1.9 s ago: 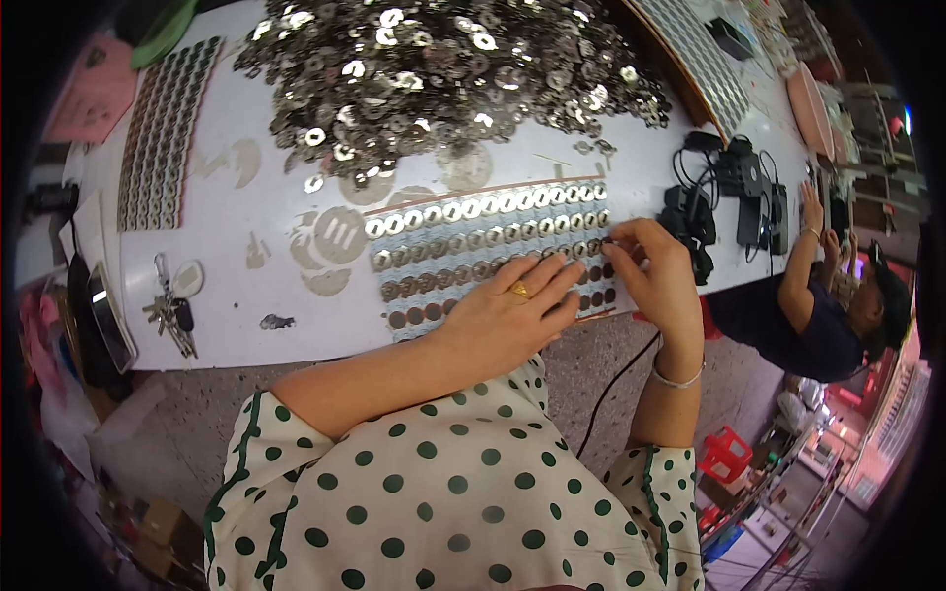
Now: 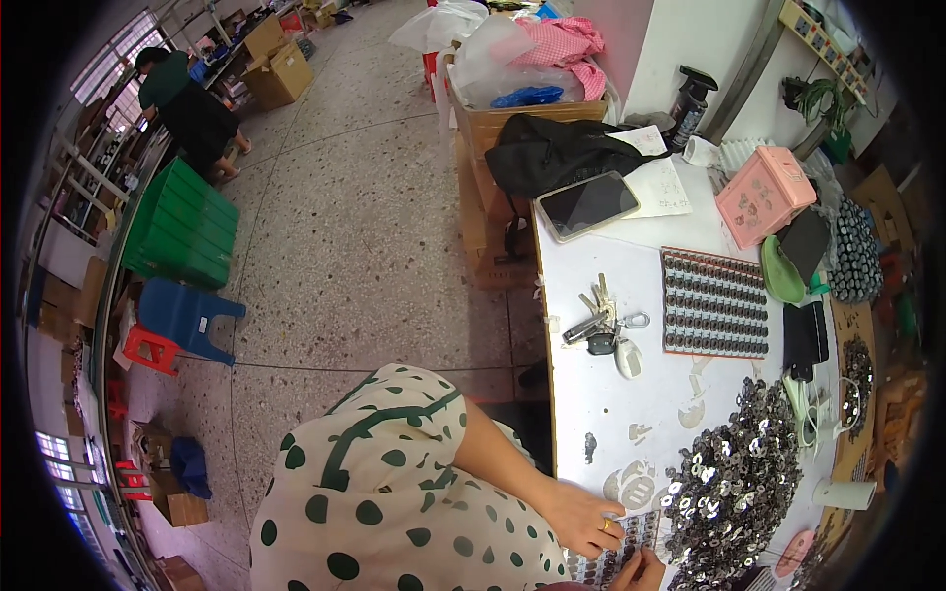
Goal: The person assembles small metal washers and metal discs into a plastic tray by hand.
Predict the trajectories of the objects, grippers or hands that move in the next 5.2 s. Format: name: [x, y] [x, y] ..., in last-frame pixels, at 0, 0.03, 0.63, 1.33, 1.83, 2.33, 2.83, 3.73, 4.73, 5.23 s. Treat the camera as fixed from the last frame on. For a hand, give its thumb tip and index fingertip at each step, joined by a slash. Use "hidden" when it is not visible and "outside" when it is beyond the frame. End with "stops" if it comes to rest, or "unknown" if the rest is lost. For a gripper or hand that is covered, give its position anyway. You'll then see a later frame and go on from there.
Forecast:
small silver metal washer: hidden hidden hidden [664, 590] [648, 574] [628, 562] [620, 561] [575, 537] [593, 547] [604, 552]
small silver metal washer: hidden hidden hidden hidden hidden hidden hidden hidden [630, 535] [619, 567]
left hand: [558, 559]/[591, 543] [558, 559]/[591, 543] [539, 554]/[574, 539] [535, 555]/[572, 550] [647, 549]/[643, 563] [614, 559]/[616, 557] [605, 556]/[607, 554] [543, 541]/[601, 534] [656, 481]/[643, 532] [609, 555]/[643, 529]
right hand: [640, 552]/[648, 548] [641, 552]/[649, 548] [613, 582]/[621, 581] outside [642, 580]/[653, 576] [616, 571]/[632, 566] [608, 569]/[626, 567] [568, 546]/[576, 543] [597, 558]/[618, 556] [600, 564]/[618, 559]

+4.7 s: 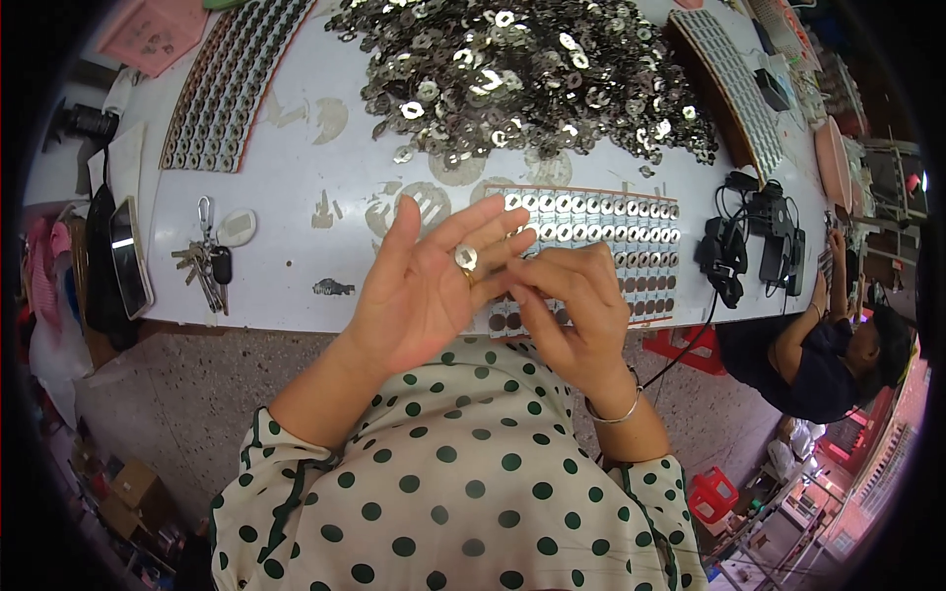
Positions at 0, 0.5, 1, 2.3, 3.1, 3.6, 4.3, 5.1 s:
small silver metal washer: [466, 259] [532, 279] [511, 291] hidden hidden [517, 293] stops
small silver metal washer: hidden hidden hidden [540, 149] [562, 150] [535, 205] [532, 235] hidden
small silver metal washer: hidden hidden hidden hidden hidden hidden [551, 233] [588, 281]
left hand: [390, 193]/[505, 201] [501, 295]/[492, 208] [490, 350]/[493, 293] [500, 348]/[513, 301] [534, 281]/[535, 228] [513, 210]/[519, 195] [499, 240]/[503, 217] [509, 345]/[536, 335]
right hand: [520, 292]/[518, 267] [540, 282]/[537, 255] [522, 297]/[525, 289] [545, 163]/[542, 139] [567, 153]/[564, 139] [551, 210]/[549, 181] [565, 249]/[563, 211] [621, 262]/[590, 220]

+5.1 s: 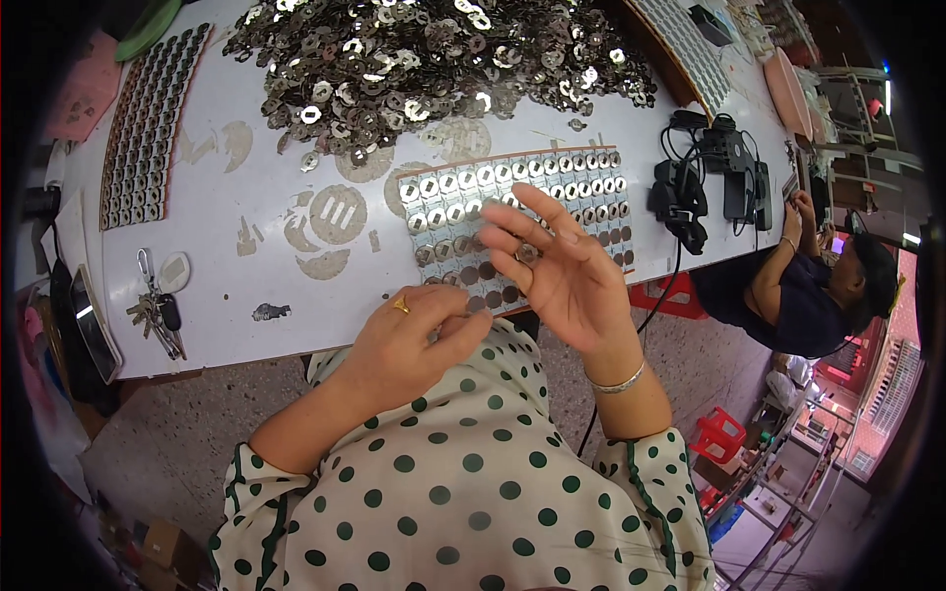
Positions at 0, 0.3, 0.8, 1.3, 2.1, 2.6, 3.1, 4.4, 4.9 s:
small silver metal washer: hidden hidden [476, 256] [469, 274] hidden hidden hidden [459, 278] [459, 278]
small silver metal washer: [526, 254] [505, 253] hidden hidden [467, 274] [480, 274] stops
small silver metal washer: hidden hidden hidden hidden hidden hidden hidden [463, 193] [510, 257]
left hand: [458, 335]/[481, 321] [458, 289]/[482, 253] [470, 281]/[470, 259] [455, 328]/[451, 284] [457, 323]/[452, 274] [463, 297]/[446, 228] [461, 328]/[468, 303] [466, 301]/[460, 276] [482, 298]/[482, 269]
right hand: [558, 227]/[518, 187] [585, 212]/[504, 177] [488, 280]/[478, 252] [483, 283]/[483, 271] [475, 285]/[483, 271] [496, 276]/[488, 247] [491, 281]/[494, 266] [471, 203]/[468, 163] [522, 267]/[520, 252]

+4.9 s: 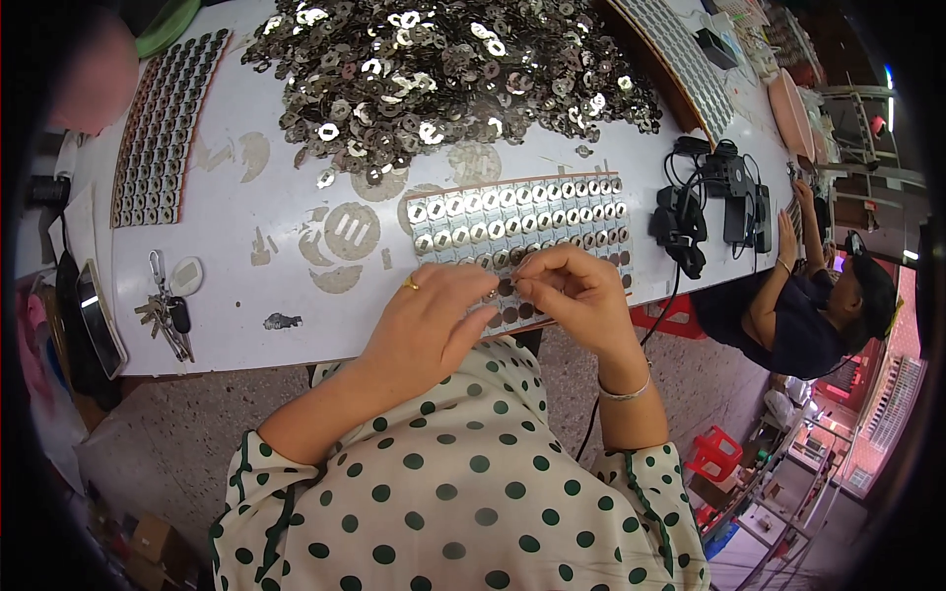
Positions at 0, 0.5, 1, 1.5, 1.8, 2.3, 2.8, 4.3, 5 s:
small silver metal washer: [514, 278] [504, 290] [491, 292] [490, 292] [489, 296] [494, 323] [487, 343] [488, 293] [504, 285]
left hand: [487, 317]/[488, 290] [481, 347]/[487, 319] [481, 347]/[479, 326] [481, 346]/[478, 326] [479, 345]/[477, 328] [485, 361]/[486, 320] [467, 356]/[471, 350] [471, 349]/[474, 327] [476, 342]/[487, 322]
right hand: [526, 289]/[524, 274] [513, 296]/[515, 287] [510, 301]/[515, 288] [501, 311]/[500, 283] [491, 313]/[499, 293] [503, 335]/[496, 316] [492, 355]/[499, 339] [497, 307]/[503, 290] [580, 154]/[576, 136]

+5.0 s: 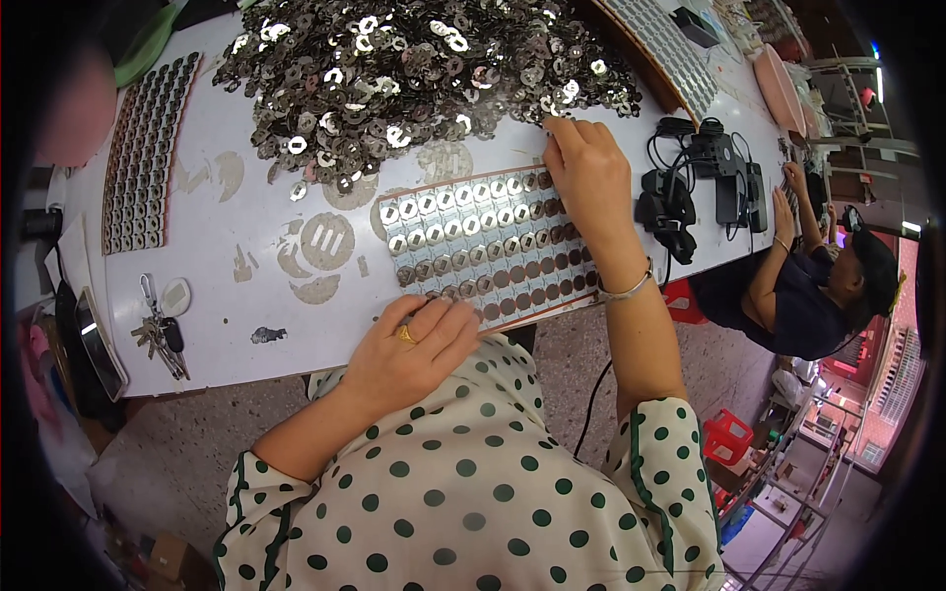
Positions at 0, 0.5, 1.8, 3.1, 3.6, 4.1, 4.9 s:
small silver metal washer: hidden [546, 117] [495, 280] [497, 281] [497, 281] [497, 281] hidden
small silver metal washer: hidden hidden hidden [558, 127] [559, 229] [537, 297] [506, 278]
left hand: [462, 343]/[470, 322] [453, 353]/[466, 351] [480, 341]/[482, 311] unknown
right hand: [556, 144]/[550, 126] [553, 146]/[556, 137] [504, 286]/[508, 277] [564, 140]/[563, 121] [556, 246]/[564, 199] [564, 283]/[573, 222] [517, 288]/[518, 276]

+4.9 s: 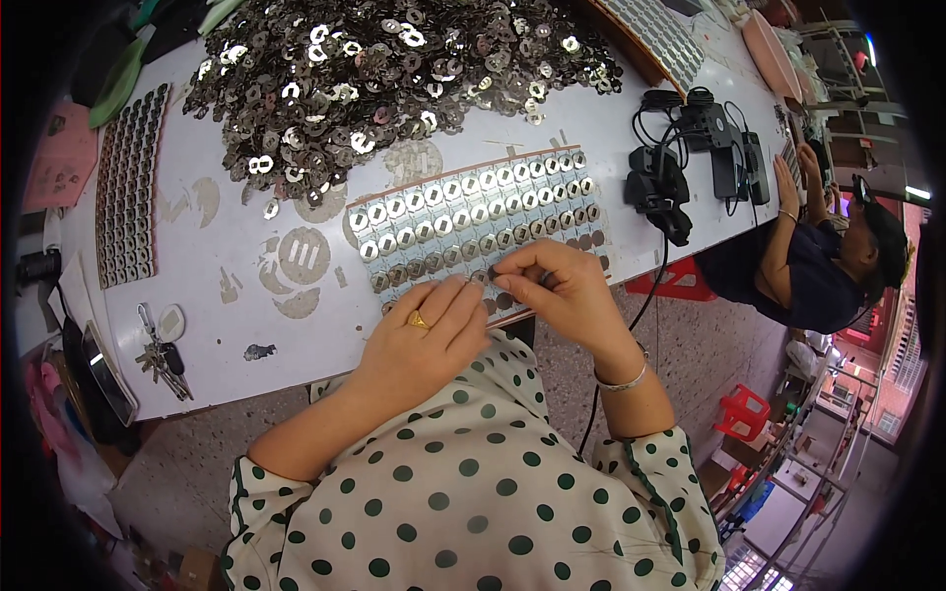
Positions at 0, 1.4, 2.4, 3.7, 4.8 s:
small silver metal washer: hidden [518, 171] [455, 194] [495, 266] [496, 265]
left hand: [472, 337]/[479, 311] [473, 311]/[469, 277] [444, 222]/[444, 208] [461, 332]/[467, 323] [464, 326]/[470, 315]
right hand: [505, 283]/[505, 270] [529, 176]/[520, 152] [471, 197]/[464, 182] [517, 272]/[507, 265] [505, 280]/[500, 253]

